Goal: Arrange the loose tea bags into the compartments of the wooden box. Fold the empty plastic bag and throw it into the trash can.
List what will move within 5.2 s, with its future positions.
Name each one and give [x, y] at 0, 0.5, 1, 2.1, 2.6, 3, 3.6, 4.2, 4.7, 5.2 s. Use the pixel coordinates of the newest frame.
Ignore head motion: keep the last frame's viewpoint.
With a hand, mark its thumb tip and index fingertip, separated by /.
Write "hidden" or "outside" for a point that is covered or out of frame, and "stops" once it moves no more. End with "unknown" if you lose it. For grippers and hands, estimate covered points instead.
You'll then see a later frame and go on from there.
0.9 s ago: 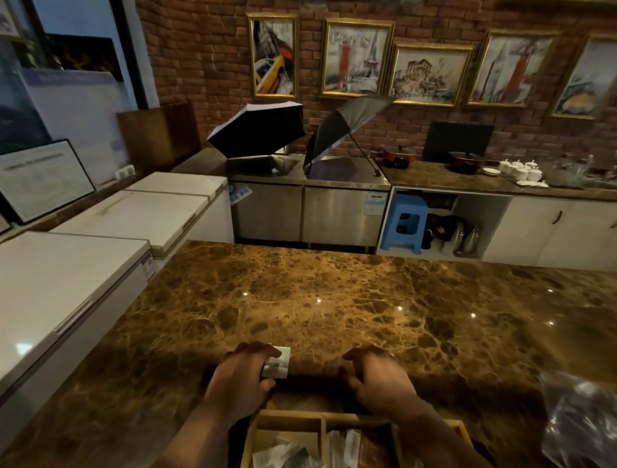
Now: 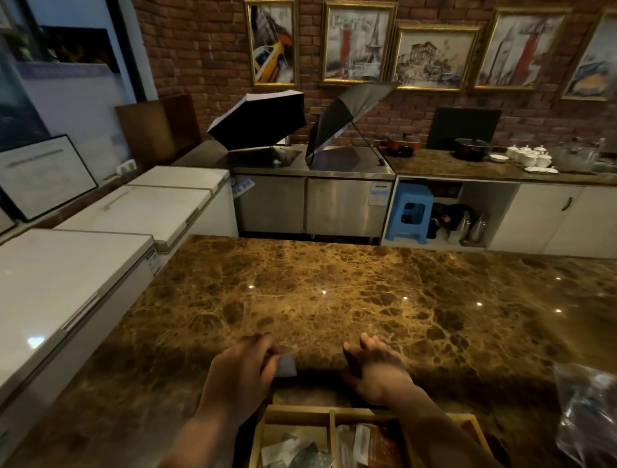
small pale tea bag packet: [284, 366] [310, 464] hidden hidden hidden hidden hidden hidden hidden hidden
clear plastic bag: [588, 417] [588, 417] [588, 417] [580, 411] [559, 444] [544, 412] [481, 361] [321, 318] outside hidden
left hand: [277, 360]/[276, 356] outside outside/[340, 463] outside outside [607, 450]/[604, 437] [514, 374]/[530, 373] [265, 353]/[276, 342] outside unknown
right hand: [340, 373]/[344, 339] [367, 387]/[371, 362] [437, 400]/[430, 380] outside outside outside outside [422, 333]/[409, 318] outside unknown

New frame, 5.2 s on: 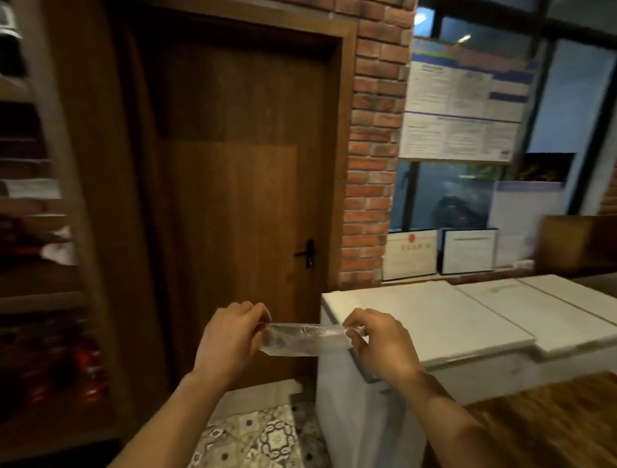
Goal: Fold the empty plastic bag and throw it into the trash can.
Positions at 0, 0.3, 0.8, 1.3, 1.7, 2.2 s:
clear plastic bag: [305, 340] [274, 360] [252, 385] [249, 433] outside outside
left hand: [267, 330]/[273, 320] [227, 354]/[235, 343] [200, 384]/[206, 374] [206, 434]/[207, 428] outside outside
right hand: [349, 332]/[345, 326] [320, 339]/[312, 339] [295, 358]/[287, 356] [290, 404]/[284, 400] outside outside

